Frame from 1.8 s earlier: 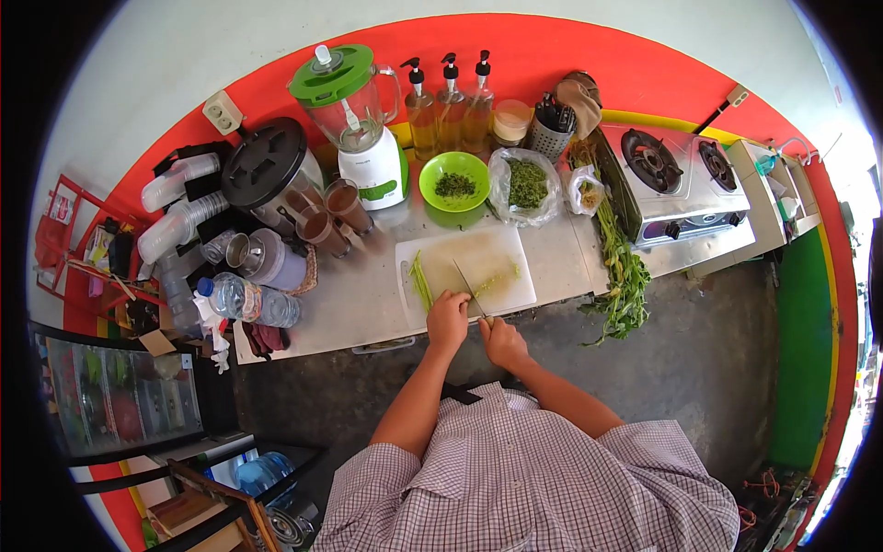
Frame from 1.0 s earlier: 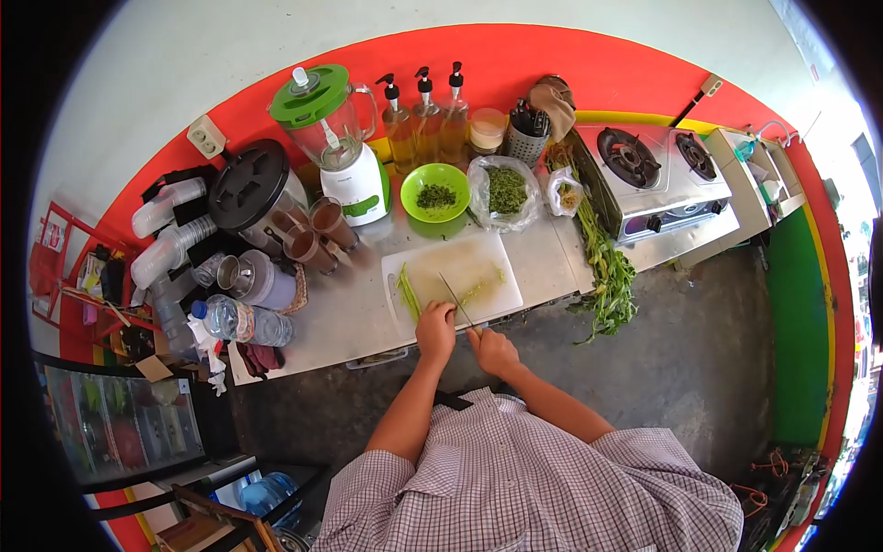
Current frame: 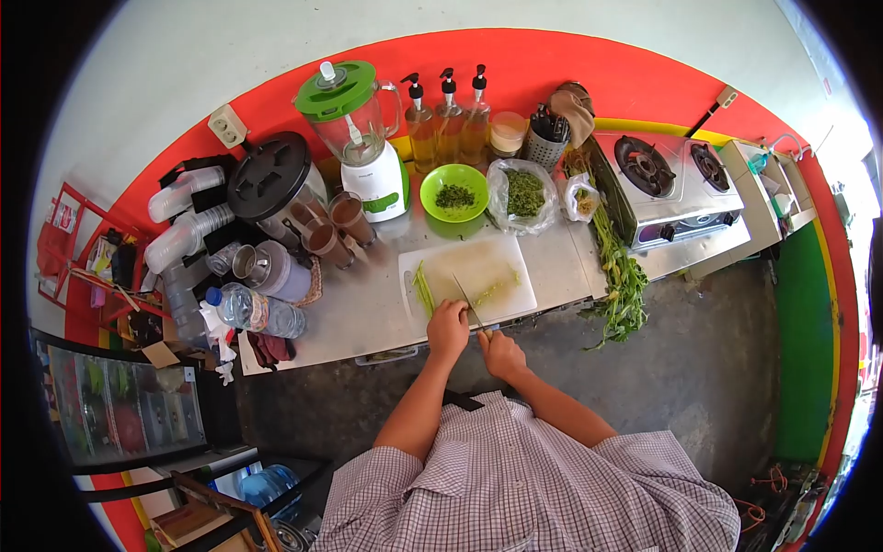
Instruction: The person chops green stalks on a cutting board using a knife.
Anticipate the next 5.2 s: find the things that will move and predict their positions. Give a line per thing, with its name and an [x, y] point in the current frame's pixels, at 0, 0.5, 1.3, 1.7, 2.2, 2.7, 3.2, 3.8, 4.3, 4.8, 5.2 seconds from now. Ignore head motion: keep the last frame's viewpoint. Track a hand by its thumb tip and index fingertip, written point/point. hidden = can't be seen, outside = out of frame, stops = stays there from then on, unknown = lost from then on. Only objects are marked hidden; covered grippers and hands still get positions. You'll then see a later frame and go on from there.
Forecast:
kitchen knife: [470, 305] [470, 307] [468, 307] [468, 308] [465, 309] [466, 312] [464, 311] [465, 316] [464, 320] [495, 299] [517, 287]
green stalk: [469, 305] [467, 306] [466, 307] [464, 309] [462, 309] [462, 310] [461, 312] [460, 313] [452, 316] hidden hidden
chopped green stalk pieces: [498, 287] [498, 287] [498, 287] [498, 287] [498, 287] [498, 287] [498, 287] [498, 287] [498, 287] [507, 282] [514, 277]
right hand: [480, 332]/[493, 343] [478, 333]/[491, 343] [477, 332]/[491, 345] [477, 334]/[491, 346] [476, 333]/[490, 345] [473, 339]/[488, 349] [473, 336]/[488, 347] [473, 342]/[488, 352] [476, 344]/[491, 352] [505, 327]/[521, 336] [524, 312]/[536, 326]

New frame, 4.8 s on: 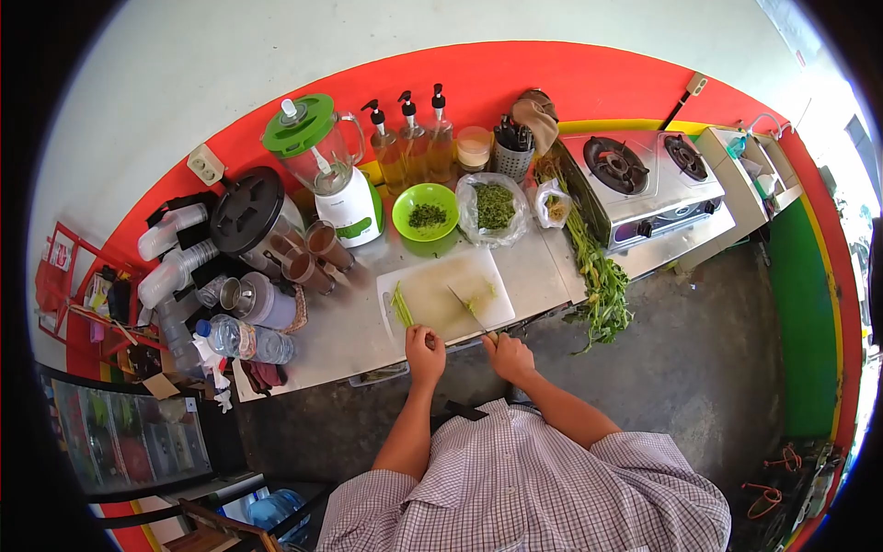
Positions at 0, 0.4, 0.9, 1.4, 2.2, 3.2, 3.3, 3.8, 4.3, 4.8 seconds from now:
kitchen knife: [472, 313] [493, 299] [503, 288] [502, 292] [488, 302] [470, 319] [470, 318] [470, 314] stops
green stalk: hidden hidden hidden [393, 296] [409, 301] [444, 319] [444, 317] [452, 311] stops
left hand: [435, 336]/[431, 336] [441, 344]/[438, 339] [407, 325]/[399, 322] [393, 307]/[388, 302] [407, 310]/[403, 307] [432, 325]/[432, 318] [435, 323]/[434, 314] [452, 317]/[455, 309] stops
right hand: [483, 340]/[501, 347] [501, 323]/[516, 336] [512, 313]/[521, 326] [511, 317]/[521, 329] [500, 330]/[507, 337] [482, 344]/[494, 354] [481, 344]/[493, 353] [480, 339]/[494, 350] [475, 338]/[491, 351] [473, 335]/[489, 346]

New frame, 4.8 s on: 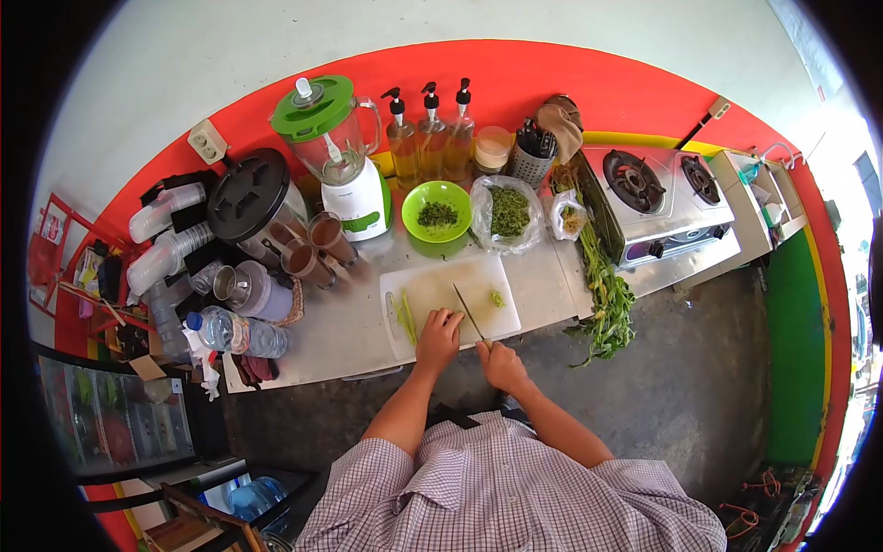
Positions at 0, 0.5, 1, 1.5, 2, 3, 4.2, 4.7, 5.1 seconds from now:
left hand: [455, 325]/[462, 315] [458, 321]/[459, 318] [455, 323]/[458, 321] [453, 322]/[452, 316] [450, 323]/[447, 321] [449, 325]/[444, 320] [447, 329]/[445, 327] stops

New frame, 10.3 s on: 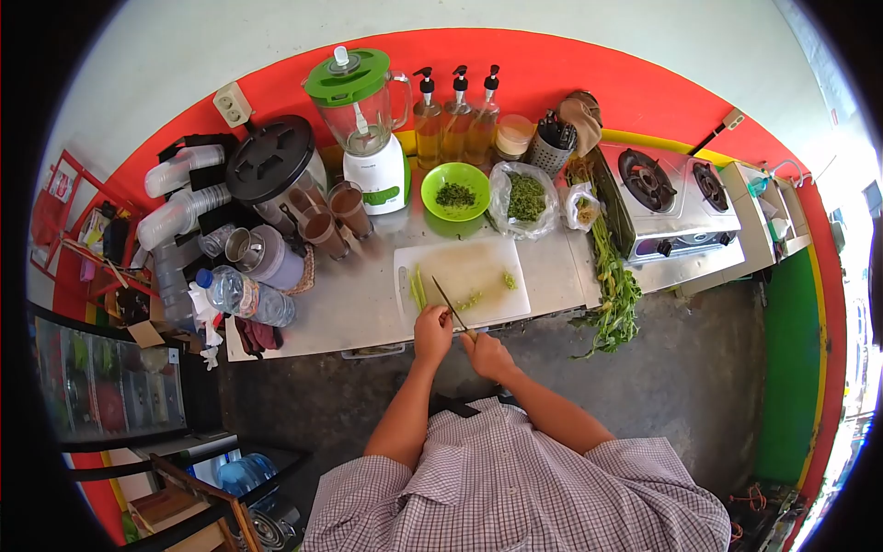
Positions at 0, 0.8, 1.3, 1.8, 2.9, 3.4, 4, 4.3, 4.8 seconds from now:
kitchen knife: [453, 309] [450, 311] [489, 297] [507, 289] [482, 295] stops
green stalk: hidden hidden [414, 286] [407, 285] [465, 292] [472, 294] stops
left hand: [448, 315]/[448, 312] [434, 302]/[436, 302] [422, 298]/[414, 292] [412, 297]/[406, 292] [469, 300]/[472, 290] stops
right hand: [461, 337]/[478, 346] [463, 339]/[475, 347] [497, 324]/[507, 334] [513, 314]/[521, 327] [492, 322]/[502, 334] [491, 325]/[504, 337] stops

